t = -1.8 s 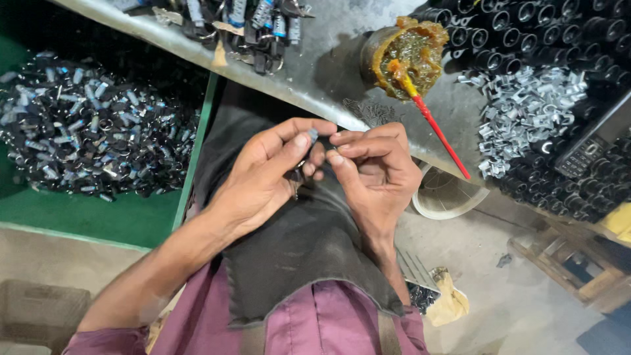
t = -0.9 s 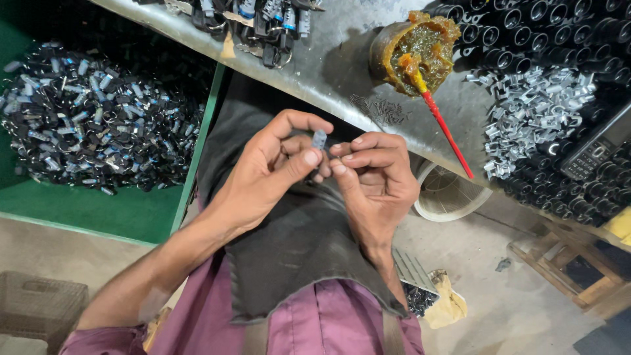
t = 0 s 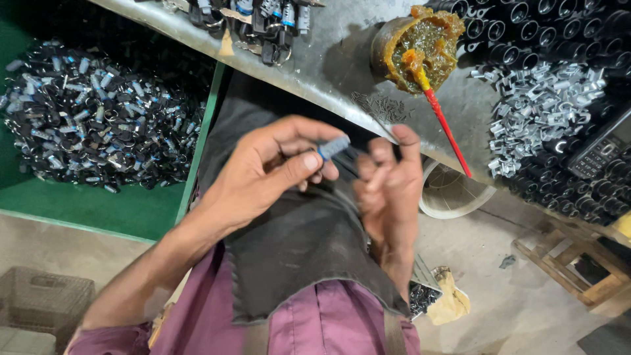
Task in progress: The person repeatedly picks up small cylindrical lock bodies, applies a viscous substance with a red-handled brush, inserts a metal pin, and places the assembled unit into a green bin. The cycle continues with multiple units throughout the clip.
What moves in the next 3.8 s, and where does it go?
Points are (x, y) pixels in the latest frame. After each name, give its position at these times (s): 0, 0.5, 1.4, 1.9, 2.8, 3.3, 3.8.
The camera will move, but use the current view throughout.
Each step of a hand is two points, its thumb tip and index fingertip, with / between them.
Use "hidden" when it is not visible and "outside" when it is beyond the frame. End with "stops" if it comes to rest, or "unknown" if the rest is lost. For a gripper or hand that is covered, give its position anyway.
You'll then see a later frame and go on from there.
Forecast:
red-handled brush: (443, 123) (520, 147) (460, 123) stops
lock cylinder with keys: (331, 149) (366, 105) hidden hidden hidden hidden hidden
lock cylinder with keys: hidden hidden hidden hidden (311, 123) (309, 107) (327, 129)
left hand: (316, 160)/(335, 139) (344, 115)/(354, 104) (155, 146)/(135, 133) (306, 18)/outside (334, 132)/(328, 129) (306, 121)/(324, 101) (315, 135)/(332, 128)
right hand: (390, 177)/(398, 132) (501, 134)/(506, 125) (364, 147)/(367, 127) (337, 125)/(339, 95) (340, 140)/(348, 135) (348, 136)/(358, 132) (332, 144)/(344, 140)

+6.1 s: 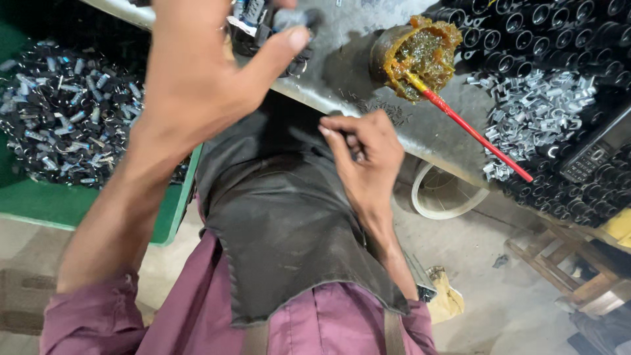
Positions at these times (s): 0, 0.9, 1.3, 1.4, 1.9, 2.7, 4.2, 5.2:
red-handled brush: (469, 128) (469, 128) (504, 143) (525, 158) (514, 149) (476, 123) (527, 153) (470, 120)
lock cylinder with keys: (291, 20) (338, 154) (345, 121) (360, 121) (372, 96) hidden hidden hidden
lock cylinder with keys: hidden (309, 30) (309, 30) (309, 30) (309, 30) hidden (364, 113) hidden
left hand: (305, 34)/(290, 25) (325, 150)/(350, 152) (325, 142)/(332, 122) (336, 133)/(344, 113) (345, 101)/(361, 99) (322, 50)/(319, 15) (339, 122)/(346, 106) (215, 127)/(208, 111)
right hand: (327, 131)/(333, 120) (339, 167)/(365, 154) (489, 129)/(488, 117) (504, 133)/(503, 123) (504, 133)/(499, 126) (338, 124)/(342, 108) (500, 132)/(507, 121) (349, 131)/(358, 106)

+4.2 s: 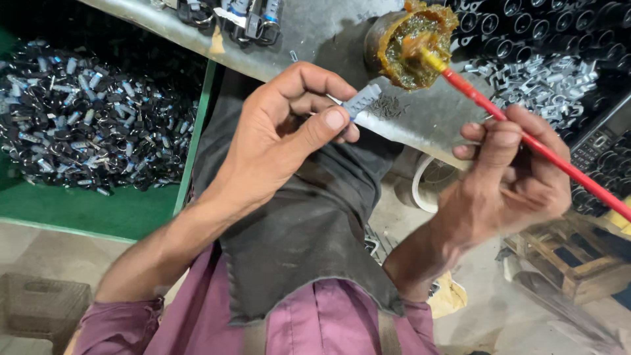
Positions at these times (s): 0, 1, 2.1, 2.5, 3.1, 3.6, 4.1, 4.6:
red-handled brush: (527, 140) (468, 108) (468, 108) (468, 108) (468, 108) (468, 108) (468, 108) (506, 119)
lock cylinder with keys: hidden hidden (297, 129) (318, 133) (327, 136) (334, 138) (338, 143) (351, 109)
left hand: (334, 114)/(341, 97) (208, 122)/(201, 107) (304, 142)/(324, 117) (309, 146)/(322, 129) (312, 143)/(332, 130) (323, 146)/(340, 133) (325, 149)/(343, 138) (325, 127)/(337, 114)
right hand: (499, 120)/(506, 108) (346, 124)/(354, 98) (359, 141)/(365, 140) (327, 148)/(342, 143) (335, 148)/(350, 144) (337, 147)/(355, 147) (341, 154)/(360, 144) (497, 108)/(500, 96)

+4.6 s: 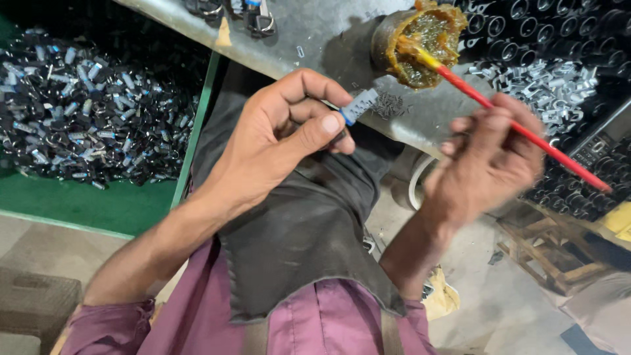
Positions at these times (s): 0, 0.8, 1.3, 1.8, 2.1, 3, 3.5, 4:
red-handled brush: (511, 120) (506, 110) (456, 115) stops
lock cylinder with keys: hidden hidden hidden (293, 40) (319, 115) (336, 85) (333, 110) (343, 132)
left hand: (331, 124)/(342, 111) (334, 90)/(364, 81) (254, 38)/(223, 28) (304, 50)/(287, 24) (330, 124)/(328, 116) (340, 91)/(325, 84) (326, 119)/(336, 107) (331, 131)/(347, 120)
right hand: (500, 111)/(504, 98) (467, 109)/(455, 101) (349, 120)/(357, 90) (343, 124)/(350, 117) (338, 140)/(350, 133) (348, 114)/(356, 111) (338, 130)/(351, 126) (375, 139)/(400, 120)

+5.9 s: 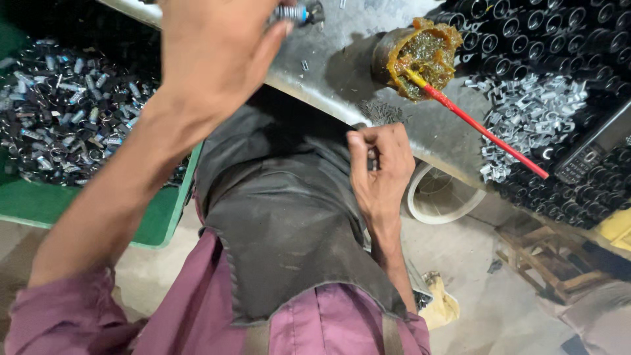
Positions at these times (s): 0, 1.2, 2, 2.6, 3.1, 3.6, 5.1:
red-handled brush: (475, 124) (475, 124) (511, 141) (516, 116) (452, 88) stops
lock cylinder with keys: hidden (332, 149) (377, 79) (345, 98) hidden hidden hidden
right hand: (355, 135)/(360, 139) (336, 162)/(359, 152) (508, 132)/(500, 126) (470, 113)/(456, 106) (342, 130)/(359, 94) (345, 136)/(354, 131) (337, 139)/(350, 135)

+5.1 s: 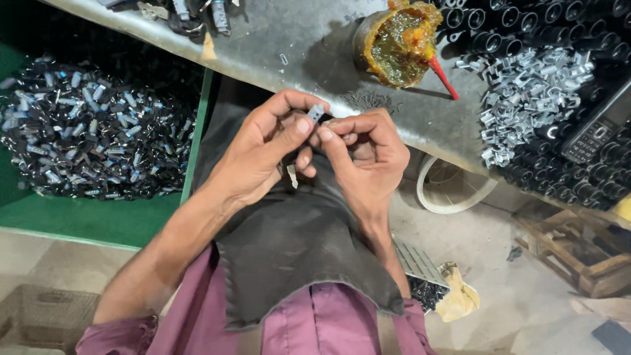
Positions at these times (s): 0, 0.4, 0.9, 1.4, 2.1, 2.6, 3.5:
red-handled brush: (439, 71) (439, 71) (486, 85) (506, 145) (464, 107) stops
lock cylinder with keys: (314, 115) (328, 131) (336, 113) (368, 86) hidden hidden hidden
left hand: (307, 122)/(320, 108) (317, 136)/(338, 129) (315, 124)/(322, 114) (337, 94)/(354, 95) (166, 156)/(161, 144) unknown
right hand: (328, 134)/(340, 129) (332, 144)/(356, 131) (515, 107)/(504, 79) (543, 156)/(524, 148) (337, 129)/(344, 101) (329, 124)/(334, 118) (335, 152)/(353, 145)

